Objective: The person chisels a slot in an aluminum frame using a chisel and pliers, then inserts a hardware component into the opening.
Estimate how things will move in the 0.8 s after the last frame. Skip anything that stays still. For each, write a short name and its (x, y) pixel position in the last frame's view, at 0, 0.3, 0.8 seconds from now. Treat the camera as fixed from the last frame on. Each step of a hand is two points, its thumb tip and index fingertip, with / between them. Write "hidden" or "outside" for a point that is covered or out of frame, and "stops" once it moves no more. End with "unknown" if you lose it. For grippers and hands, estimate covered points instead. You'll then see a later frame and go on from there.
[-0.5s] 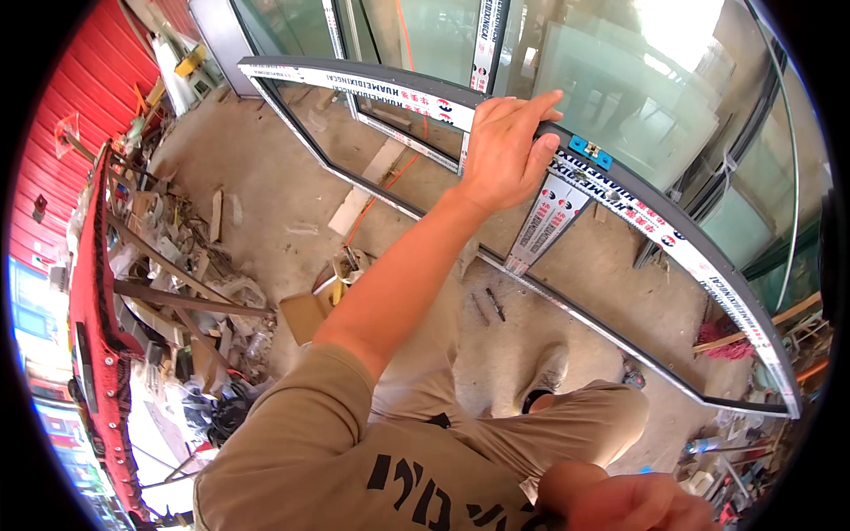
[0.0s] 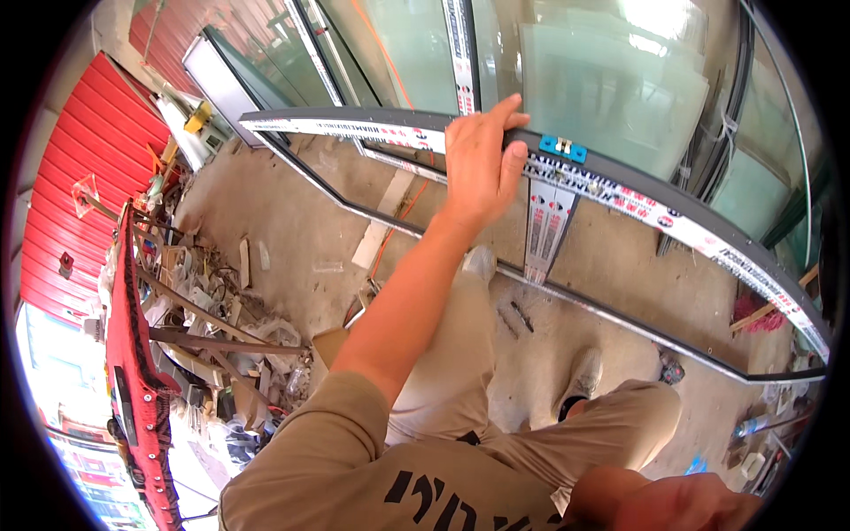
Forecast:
left hand: (520, 140)/(516, 100) (528, 321)/(540, 274) (348, 238)/(374, 214)

